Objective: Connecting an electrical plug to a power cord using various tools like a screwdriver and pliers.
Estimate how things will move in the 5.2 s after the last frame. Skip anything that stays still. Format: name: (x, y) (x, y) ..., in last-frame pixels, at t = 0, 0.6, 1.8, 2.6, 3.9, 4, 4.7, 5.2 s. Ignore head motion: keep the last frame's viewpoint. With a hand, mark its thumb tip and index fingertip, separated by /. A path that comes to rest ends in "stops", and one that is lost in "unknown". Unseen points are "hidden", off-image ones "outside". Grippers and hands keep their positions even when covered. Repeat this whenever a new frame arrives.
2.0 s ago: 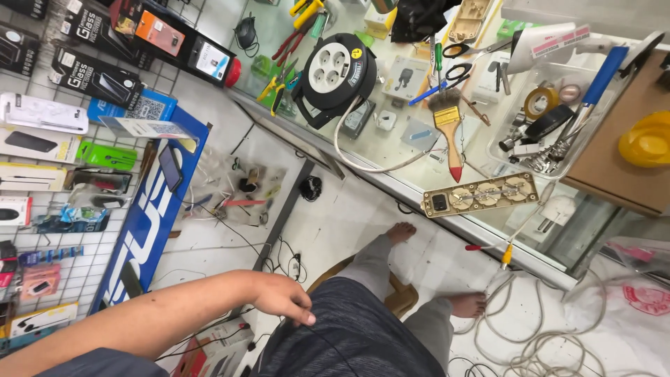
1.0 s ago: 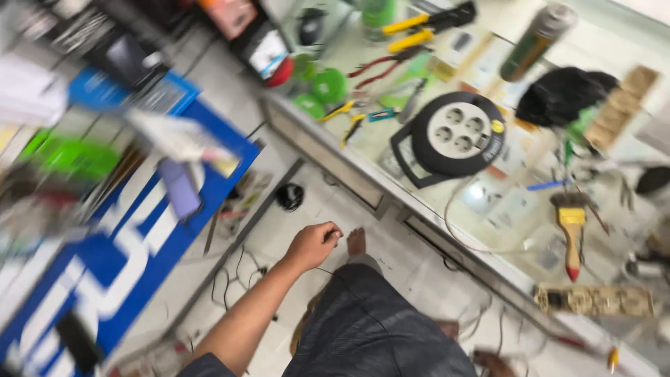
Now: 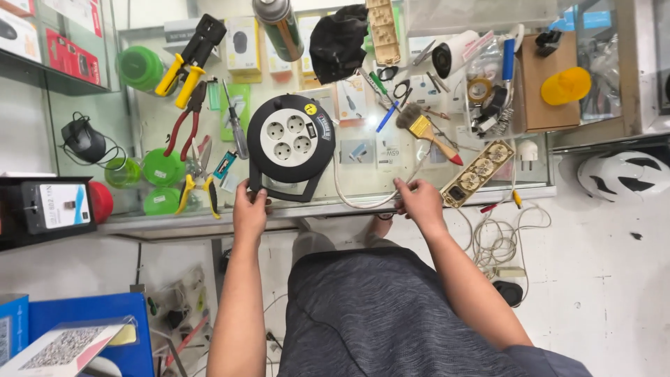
black extension cable reel: (290, 141) (287, 138) (287, 138) (287, 138) (284, 134) (285, 134) (285, 132) (273, 121)
white power cord: (366, 206) (331, 213) (270, 198) (286, 167) (340, 163) (343, 162) (326, 128) (326, 128)
white plug housing: (529, 152) (529, 152) (529, 152) (529, 152) (529, 152) (529, 152) (529, 157) (385, 147)
left hand: (263, 190)/(251, 180) (247, 196)/(238, 177) (280, 166)/(288, 169) (281, 141)/(297, 158) (288, 201)/(285, 173) (289, 199)/(286, 173) (293, 203)/(290, 172) (287, 205)/(282, 175)
right hand: (397, 179)/(407, 189) (386, 181)/(376, 182) (326, 168)/(319, 179) (311, 185)/(306, 189) (335, 118)/(333, 111) (338, 116)/(335, 112) (515, 154)/(538, 155) (376, 159)/(392, 150)

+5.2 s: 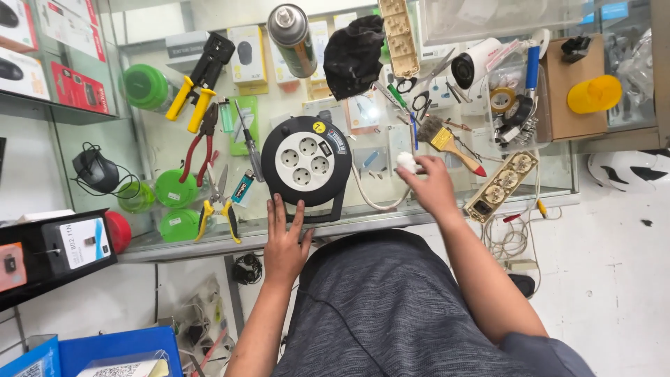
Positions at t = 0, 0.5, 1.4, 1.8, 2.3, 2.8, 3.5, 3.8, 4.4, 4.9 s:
white plug housing: (406, 162) (417, 170) (384, 107) (381, 149) (362, 187) (335, 175) (337, 206) (327, 192) (271, 200) (246, 211)
gray-handled screwdriver: (250, 145) (250, 145) (250, 145) (250, 145) (242, 135) (290, 239) (311, 248) (298, 235) (265, 241) (258, 249)
left hand: (310, 229)/(304, 201) (311, 225)/(305, 198) (297, 222)/(285, 190) (267, 196)/(261, 181) (257, 157)/(247, 147) (289, 259)/(295, 228) (302, 255)/(312, 243) (306, 248)/(294, 243) (260, 249)/(270, 258) (253, 254)/(266, 258)
right hand: (397, 176)/(412, 165) (405, 180)/(420, 163) (375, 120)/(389, 100) (381, 161)/(384, 139) (378, 185)/(352, 164) (345, 172)/(325, 160) (331, 208)/(318, 197) (320, 197)/(312, 187) (264, 208)/(256, 197) (243, 199)/(228, 205)

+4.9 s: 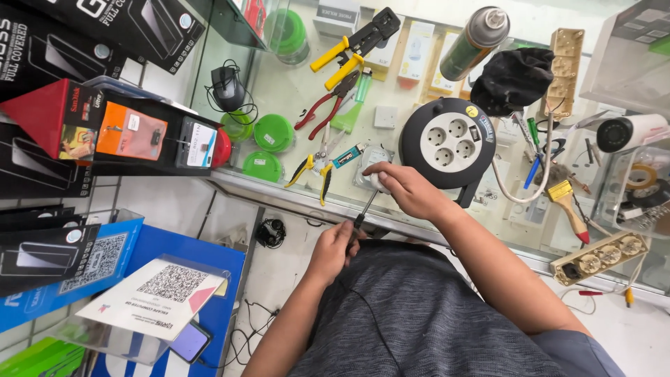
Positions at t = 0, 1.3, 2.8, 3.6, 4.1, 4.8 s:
white plug housing: (378, 180) (374, 172) (379, 161) (399, 140) (436, 153) (383, 157)
gray-handled screwdriver: (359, 220) (353, 211) (356, 202) (348, 197) (342, 153) (316, 140)
yellow-handled needle-nose pliers: (316, 168) (316, 168) (316, 168) (316, 168) (299, 157) (280, 142)
teal lighter: (347, 156) (347, 156) (347, 156) (347, 156) (332, 146) (306, 128)
left hand: (353, 222)/(358, 231) (342, 210)/(355, 225) (348, 204)/(359, 214) (350, 205)/(349, 198) (343, 167)/(336, 156) (381, 165)/(377, 150)
right hand: (384, 168)/(362, 168) (378, 161)/(362, 166) (383, 150)/(366, 152) (411, 129)/(390, 125) (451, 143)/(428, 133) (383, 163)/(384, 148)

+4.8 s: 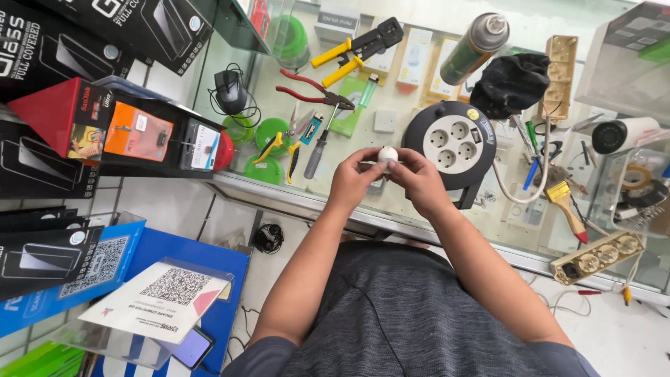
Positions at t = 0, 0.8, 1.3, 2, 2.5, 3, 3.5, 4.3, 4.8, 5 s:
white plug housing: (387, 157) (364, 161) (374, 162) (367, 152) (364, 152) (363, 149) (367, 149) (361, 134) (413, 162) (421, 175)
gray-handled screwdriver: (320, 145) (320, 145) (320, 145) (334, 184) (332, 181) (339, 189) (342, 189) (315, 179) (331, 156) (332, 156)
left hand: (386, 164)/(381, 150) (363, 163)/(360, 159) (338, 158)/(335, 146) (328, 201)/(326, 184) (327, 200)/(325, 181) (339, 200)/(334, 202) (333, 188)/(342, 204) (318, 192)/(310, 186) (332, 170)/(321, 154) (336, 170)/(322, 152)
right hand: (388, 163)/(388, 148) (368, 162)/(369, 156) (383, 158)/(374, 153) (377, 150)/(366, 139) (374, 146)/(367, 133) (365, 145)/(363, 132) (367, 146)/(365, 133) (356, 137)/(361, 121) (429, 160)/(417, 146) (438, 175)/(425, 160)

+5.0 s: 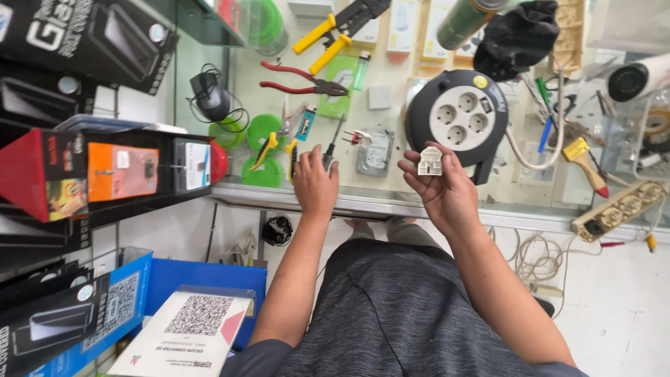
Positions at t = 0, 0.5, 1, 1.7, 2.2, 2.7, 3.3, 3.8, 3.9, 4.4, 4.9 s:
white plug housing: (430, 161) (479, 189) (446, 212) (368, 158) (352, 148) stops
red plug insert with pins: (358, 137) (358, 137) (355, 135) (336, 179) (341, 181) (378, 188) (429, 186) (439, 165) (448, 159) (454, 163) (459, 161)
gray-handled screwdriver: (330, 151) (332, 152) (329, 155) (325, 160) (325, 160) (325, 160) (330, 156) (369, 198) (397, 210) (424, 212) (425, 208)
left hand: (336, 165)/(318, 148) (337, 170)/(318, 147) (358, 146)/(355, 130) (341, 184)/(333, 175) (344, 189)/(338, 176) (379, 198)/(373, 184) (332, 182)/(316, 163) (363, 213)/(365, 190) (385, 228)/(392, 202) (407, 230)/(417, 203) (409, 226)/(422, 202)
right hand: (449, 158)/(432, 143) (492, 186)/(477, 170) (435, 209)/(424, 209) (365, 168)/(368, 153) (359, 166)/(360, 131) (386, 205)/(381, 179) (434, 197)/(432, 176) (454, 171)/(450, 152) (465, 167)/(461, 146) (470, 173)/(465, 146) (478, 156)/(466, 156)

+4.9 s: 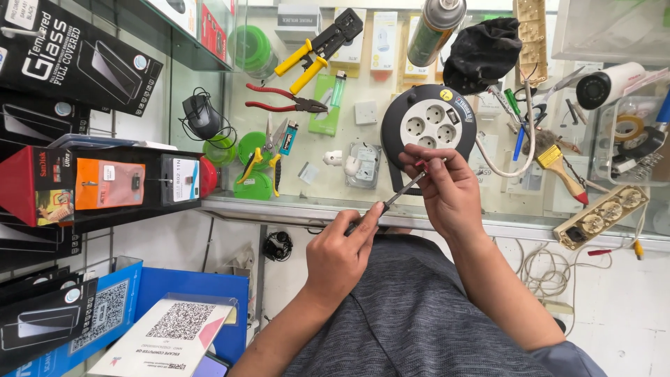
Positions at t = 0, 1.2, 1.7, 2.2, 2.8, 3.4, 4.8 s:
red plug insert with pins: (423, 167) (423, 172) (446, 161) (441, 175) (426, 173) (418, 178) (419, 183)
gray-handled screwdriver: (381, 208) (386, 224) (380, 221) (383, 218) (382, 220) (379, 230) (375, 237)
left hand: (372, 228)/(381, 204) (385, 240)/(379, 233) (373, 241)/(383, 212) (376, 234)/(385, 204) (376, 223)/(388, 214) (370, 223)/(390, 241) (369, 229)/(386, 242)
right hand: (437, 161)/(427, 161) (438, 166)/(425, 148) (466, 159)/(448, 138) (460, 168)/(446, 144) (445, 163)/(432, 166) (431, 169)/(422, 149) (434, 175)/(420, 152)

